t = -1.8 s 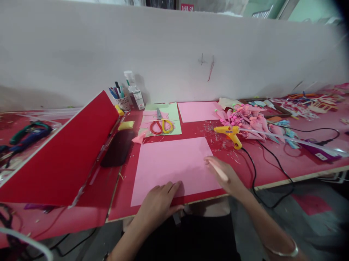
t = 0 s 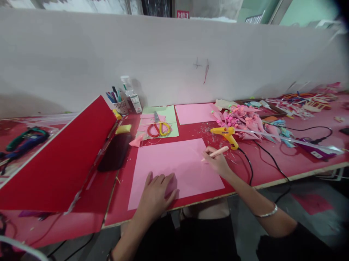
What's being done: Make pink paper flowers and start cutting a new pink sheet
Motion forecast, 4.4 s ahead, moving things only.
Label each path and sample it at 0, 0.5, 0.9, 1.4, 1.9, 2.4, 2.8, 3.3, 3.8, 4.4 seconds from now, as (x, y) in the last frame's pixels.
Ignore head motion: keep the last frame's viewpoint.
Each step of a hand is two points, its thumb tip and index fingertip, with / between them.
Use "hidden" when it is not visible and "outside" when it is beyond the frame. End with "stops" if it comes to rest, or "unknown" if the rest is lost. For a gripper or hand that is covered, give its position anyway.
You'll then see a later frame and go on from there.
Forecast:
peach marker pen: (216, 154) (205, 148) (204, 139) (202, 135) (192, 140) (192, 141) (191, 141) (185, 144) (161, 155) (149, 163)
left hand: (175, 189)/(175, 176) (177, 188)/(175, 177) (176, 189)/(175, 177) (147, 158)/(149, 153) (144, 151)/(147, 149) (142, 149)/(146, 145) (139, 150)/(144, 146) (140, 151)/(142, 145) (143, 151)/(146, 148) (146, 154)/(145, 149)
right hand: (203, 153)/(207, 159) (199, 151)/(205, 154) (195, 141)/(200, 146) (189, 135)/(190, 140) (184, 138)/(181, 138) (184, 138)/(179, 137) (183, 139)/(181, 139) (181, 142)/(177, 144) (152, 158)/(158, 161) (142, 167)/(149, 168)

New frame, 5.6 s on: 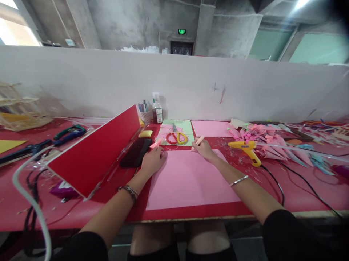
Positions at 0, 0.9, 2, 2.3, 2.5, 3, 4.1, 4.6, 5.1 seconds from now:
large pink paper sheet: (190, 177) (190, 177) (190, 177) (197, 179) stops
peach marker pen: (198, 143) (217, 146) (211, 185) (223, 165) (209, 150) (193, 153) (187, 171) (185, 169) (189, 181)
left hand: (163, 153)/(162, 152) (162, 153)/(162, 151) (162, 158)/(167, 152) (167, 161)/(172, 157) stops
right hand: (193, 143)/(197, 147) (213, 149)/(218, 152) (206, 190)/(202, 181) (216, 165)/(212, 165) (200, 148)/(197, 152) (187, 151)/(190, 155) (179, 176)/(183, 176) (176, 174)/(182, 175) (187, 190)/(190, 189)

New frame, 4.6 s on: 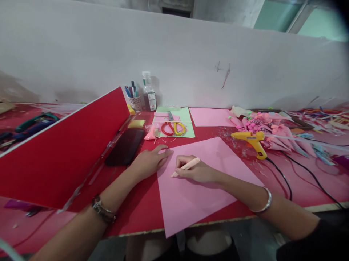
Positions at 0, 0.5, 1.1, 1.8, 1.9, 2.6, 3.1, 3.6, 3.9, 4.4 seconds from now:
large pink paper sheet: (199, 179) (199, 179) (199, 179) (199, 179) (199, 179) (199, 179) (199, 179) (199, 179) (199, 174) (192, 171)
peach marker pen: (186, 167) (191, 181) (192, 181) (262, 172) (257, 181) (241, 191) (237, 195) (258, 180) (276, 178) (240, 186)
left hand: (165, 158)/(172, 152) (166, 158)/(172, 152) (165, 158)/(172, 151) (165, 157)/(169, 151) (164, 157)/(168, 149) (186, 203)/(188, 183) (186, 203)/(189, 183) (185, 203)/(188, 183) (178, 201)/(184, 182) (202, 199)/(210, 186)
right hand: (176, 175)/(182, 174) (188, 192)/(192, 192) (188, 192)/(194, 192) (244, 166)/(235, 165) (247, 181)/(239, 172) (228, 186)/(229, 198) (223, 191)/(234, 205) (243, 177)/(254, 189) (258, 172)/(257, 182) (226, 184)/(228, 195)

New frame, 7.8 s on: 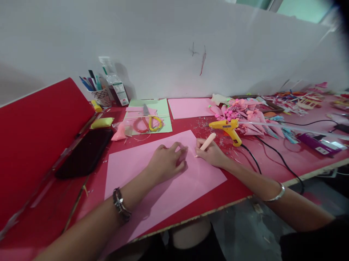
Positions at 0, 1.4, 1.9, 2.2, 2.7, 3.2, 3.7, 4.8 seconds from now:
peach marker pen: (206, 144) (213, 168) (206, 182) (201, 189) (209, 176) (234, 164) (222, 168) (169, 191)
clear marker cap: hidden hidden hidden hidden hidden hidden (104, 167) (108, 213)
left hand: (184, 161)/(188, 149) (185, 161)/(188, 148) (184, 161)/(188, 149) (185, 161)/(188, 149) (185, 161)/(188, 148) (186, 161)/(191, 147) (76, 139)/(104, 116) (72, 228)/(124, 156)
right hand: (197, 151)/(204, 152) (200, 170)/(209, 175) (189, 187)/(200, 192) (188, 194)/(197, 197) (198, 180)/(207, 185) (216, 155)/(215, 156) (211, 161)/(211, 160) (174, 171)/(165, 193)

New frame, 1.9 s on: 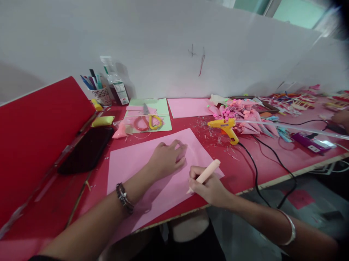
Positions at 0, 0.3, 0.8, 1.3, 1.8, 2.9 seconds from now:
peach marker pen: (204, 176) (200, 184) (208, 172) (231, 160) (220, 163) (171, 182)
clear marker cap: hidden hidden hidden hidden (111, 159) (117, 198)
left hand: (184, 158)/(187, 146) (185, 158)/(187, 146) (185, 158)/(188, 146) (186, 158)/(190, 144) (86, 132)/(110, 112) (87, 208)/(128, 150)
right hand: (189, 181)/(199, 186) (187, 188)/(196, 190) (197, 175)/(206, 180) (214, 152)/(213, 152) (210, 157)/(209, 157) (176, 164)/(167, 184)

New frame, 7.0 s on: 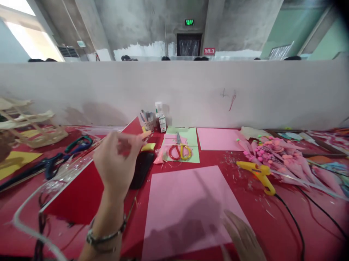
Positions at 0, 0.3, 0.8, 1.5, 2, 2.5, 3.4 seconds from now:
large pink paper sheet: (189, 208) (194, 208) (198, 212) (193, 224) (187, 222) (183, 221) (191, 219)
peach marker pen: (139, 138) (138, 194) (130, 185) stops
red and yellow scissors: (180, 149) (180, 149) (180, 149) (180, 149) (180, 149) (179, 147) (191, 146)
left hand: (142, 138)/(135, 142) (140, 207)/(139, 208) (137, 200)/(131, 188) (152, 222)/(147, 198) (157, 229)/(153, 241) (157, 225)/(153, 238) (156, 227)/(158, 233)
right hand: (225, 240)/(219, 221) outside/(206, 230) (237, 245)/(224, 233) (230, 257)/(209, 246) (182, 162)/(186, 165) (179, 151)/(182, 149) (201, 154)/(203, 157)

